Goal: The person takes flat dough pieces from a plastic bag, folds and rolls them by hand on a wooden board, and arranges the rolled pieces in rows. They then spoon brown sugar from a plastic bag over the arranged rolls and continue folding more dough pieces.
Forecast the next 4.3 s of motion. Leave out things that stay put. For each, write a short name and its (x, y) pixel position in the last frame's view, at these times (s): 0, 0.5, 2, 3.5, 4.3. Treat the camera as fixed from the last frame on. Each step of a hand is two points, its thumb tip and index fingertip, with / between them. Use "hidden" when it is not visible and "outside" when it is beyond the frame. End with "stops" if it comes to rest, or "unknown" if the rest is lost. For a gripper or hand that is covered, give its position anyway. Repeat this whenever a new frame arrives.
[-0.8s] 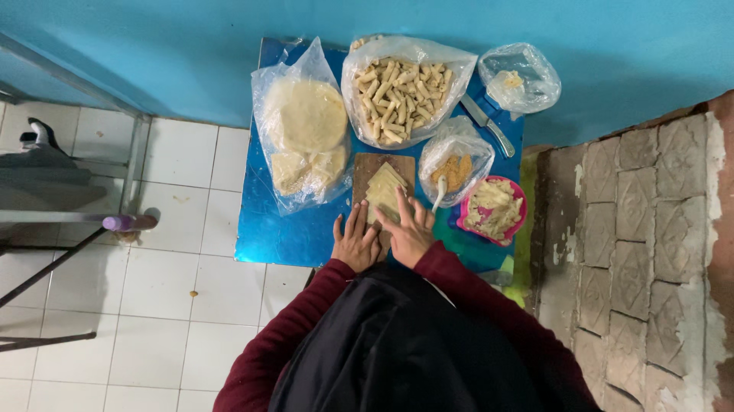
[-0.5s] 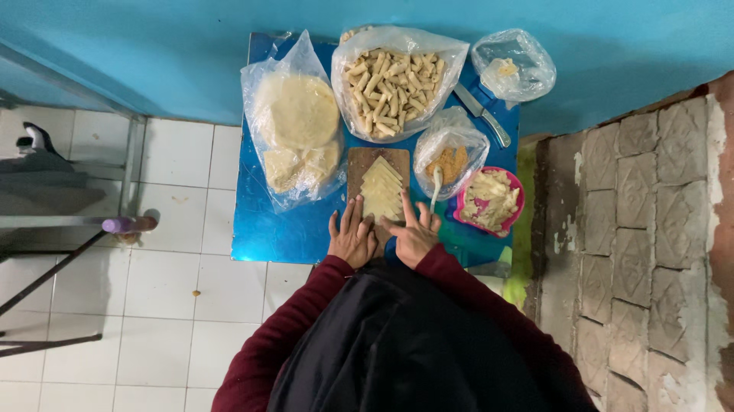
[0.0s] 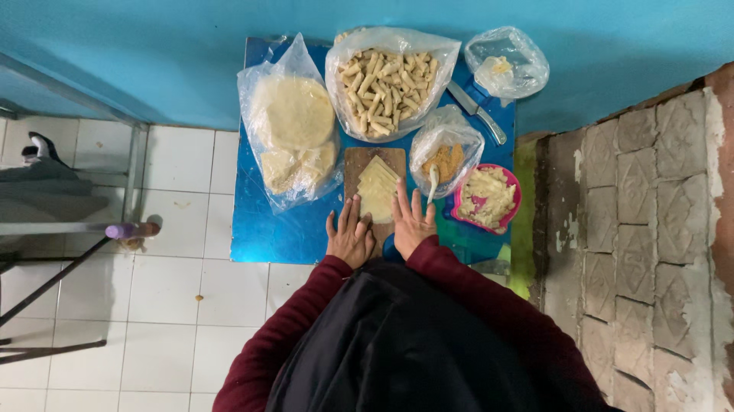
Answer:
white plastic spoon: (432, 182) (432, 182) (456, 172) (391, 210) (444, 179)
left hand: (372, 230)/(370, 210) (373, 229)/(370, 210) (369, 223)/(364, 214) (366, 211)/(364, 206) (366, 216)/(368, 205)
right hand: (402, 219)/(395, 194) (400, 226)/(389, 204) (474, 166)/(470, 166) (405, 214)/(400, 210) (457, 191)/(455, 183)

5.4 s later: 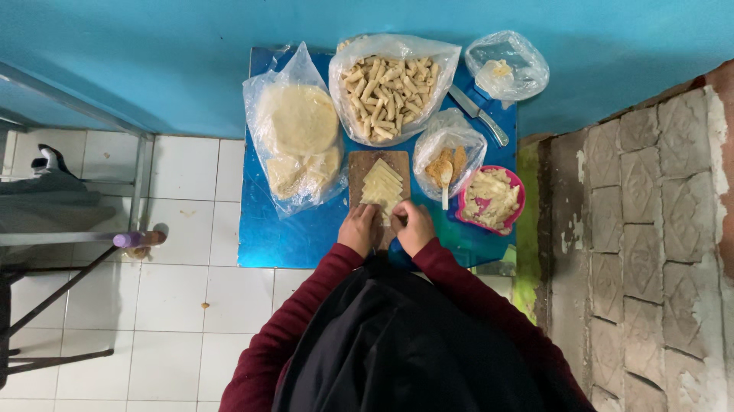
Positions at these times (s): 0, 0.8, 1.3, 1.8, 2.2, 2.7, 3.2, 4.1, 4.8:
left hand: (380, 216)/(380, 207) (376, 224)/(382, 210) (383, 220)/(382, 209) (384, 214)/(376, 207) (382, 202)/(373, 197) (381, 214)/(382, 202) (380, 207)/(383, 202) (379, 206)/(378, 203) (374, 211)/(365, 204)
right hand: (390, 214)/(394, 209) (387, 223)/(387, 216) (385, 222)/(387, 217) (385, 213)/(388, 212) (385, 204)/(393, 206) (385, 215)/(384, 209) (386, 204)/(386, 202) (385, 207)/(382, 203) (385, 201)/(381, 192)

